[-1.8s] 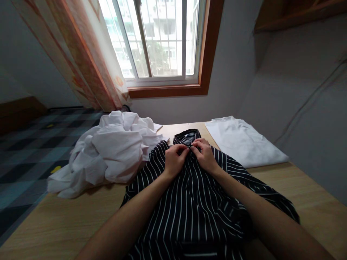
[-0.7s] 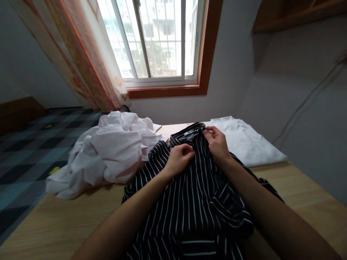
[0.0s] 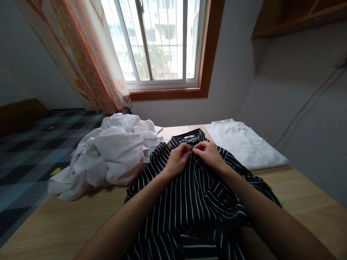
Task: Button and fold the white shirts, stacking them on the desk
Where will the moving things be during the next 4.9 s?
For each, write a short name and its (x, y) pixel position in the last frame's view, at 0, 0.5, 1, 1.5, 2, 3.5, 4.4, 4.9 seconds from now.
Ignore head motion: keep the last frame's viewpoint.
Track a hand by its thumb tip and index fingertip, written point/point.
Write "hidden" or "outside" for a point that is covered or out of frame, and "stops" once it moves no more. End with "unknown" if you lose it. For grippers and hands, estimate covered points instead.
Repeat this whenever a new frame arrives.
left hand: (191, 152)/(190, 154) (190, 150)/(189, 152) (188, 151)/(190, 149) (194, 150)/(191, 150) (193, 154)/(193, 155) (190, 148)/(191, 148) (191, 154)/(191, 152) (184, 145)/(182, 145)
right hand: (193, 149)/(193, 151) (193, 149)/(192, 151) (190, 149)/(191, 151) (201, 134)/(203, 136) (200, 136)/(200, 135) (190, 147)/(190, 151) (206, 130)/(205, 134) (188, 154)/(191, 157)

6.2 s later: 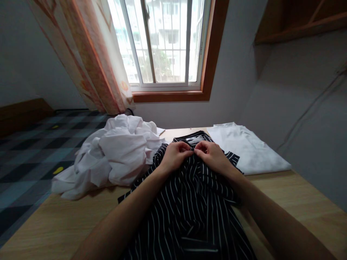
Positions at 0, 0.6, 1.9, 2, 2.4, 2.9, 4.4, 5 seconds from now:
left hand: (192, 153)/(191, 152) (194, 151)/(195, 152) (196, 157)/(194, 160) (196, 156)/(193, 156) (193, 154)/(191, 149) (194, 154)/(193, 150) (192, 148)/(192, 151) (192, 149)/(194, 148)
right hand: (196, 150)/(195, 153) (194, 150)/(193, 153) (209, 132)/(211, 133) (205, 136)/(208, 134) (195, 148)/(194, 150) (194, 150)/(195, 153) (195, 148)/(195, 151) (193, 148)/(192, 152)

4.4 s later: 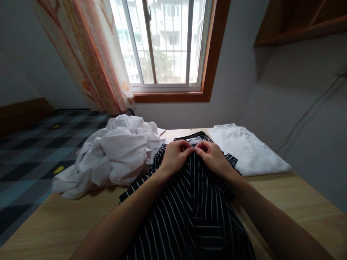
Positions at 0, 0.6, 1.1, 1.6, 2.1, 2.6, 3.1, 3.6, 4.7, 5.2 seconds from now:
black shirt with white stripes: (189, 198) (188, 198) (185, 192) (185, 194) (184, 194) (184, 194) (184, 194) (184, 194) (181, 186) (181, 186)
left hand: (193, 148)/(192, 152) (192, 149)/(194, 149) (176, 141)/(174, 141) (194, 154)/(194, 152) (192, 150)/(191, 149) (192, 150)/(191, 150) (192, 150)/(192, 151) (193, 150)/(195, 149) (169, 130)/(164, 127) (166, 132)/(161, 129)
right hand: (195, 148)/(195, 152) (193, 148)/(192, 152) (211, 133)/(213, 137) (210, 134)/(211, 136) (196, 147)/(195, 148) (195, 148)/(194, 149) (195, 149)/(195, 151) (193, 149)/(192, 151) (188, 170)/(182, 162) (193, 158)/(192, 159)

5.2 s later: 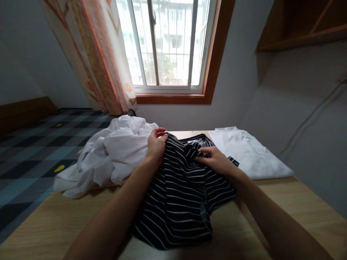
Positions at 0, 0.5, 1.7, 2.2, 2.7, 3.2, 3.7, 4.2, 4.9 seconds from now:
left hand: (168, 133)/(164, 130) (190, 151)/(189, 152) (192, 150)/(194, 148) (195, 150)/(193, 153) (197, 152)/(195, 150) (194, 149)/(193, 149) (194, 151)/(196, 149) (197, 150)/(196, 149) (143, 126)/(143, 128)
right hand: (195, 160)/(194, 161) (199, 147)/(199, 155) (194, 151)/(196, 152) (196, 149)/(197, 152) (195, 149)/(196, 153) (196, 149)/(196, 152) (194, 149)/(193, 152) (197, 147)/(196, 152) (221, 135)/(226, 135)

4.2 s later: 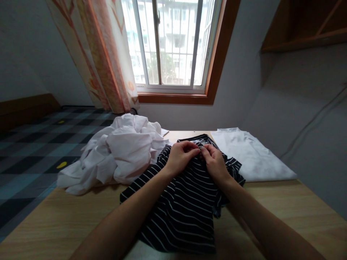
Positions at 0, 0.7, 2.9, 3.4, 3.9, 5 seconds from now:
black shirt with white stripes: (186, 192) (182, 183) hidden hidden hidden (119, 138)
white collared shirt: (252, 155) (252, 155) (252, 155) (252, 155) (252, 155) (208, 199)
left hand: (200, 150)/(199, 149) (147, 125)/(146, 127) unknown
right hand: (200, 146)/(199, 151) (225, 136)/(229, 135) (196, 163)/(204, 146) (199, 159)/(204, 146) (232, 146)/(241, 140) unknown

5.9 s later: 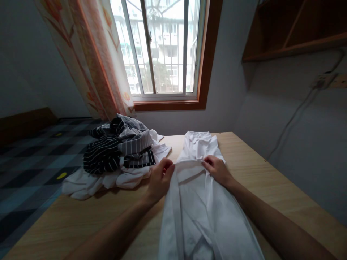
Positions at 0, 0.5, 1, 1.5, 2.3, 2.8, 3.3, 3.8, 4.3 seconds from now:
white collared shirt: (202, 191) (199, 190) (200, 192) (200, 192) (201, 186) stops
left hand: (174, 165)/(172, 171) (140, 173)/(139, 172) (182, 166)/(182, 165) (160, 167)/(162, 172) (193, 153)/(192, 149) (194, 152)/(192, 154) (195, 153)/(193, 153) (194, 152)/(193, 154) (195, 152)/(197, 153)

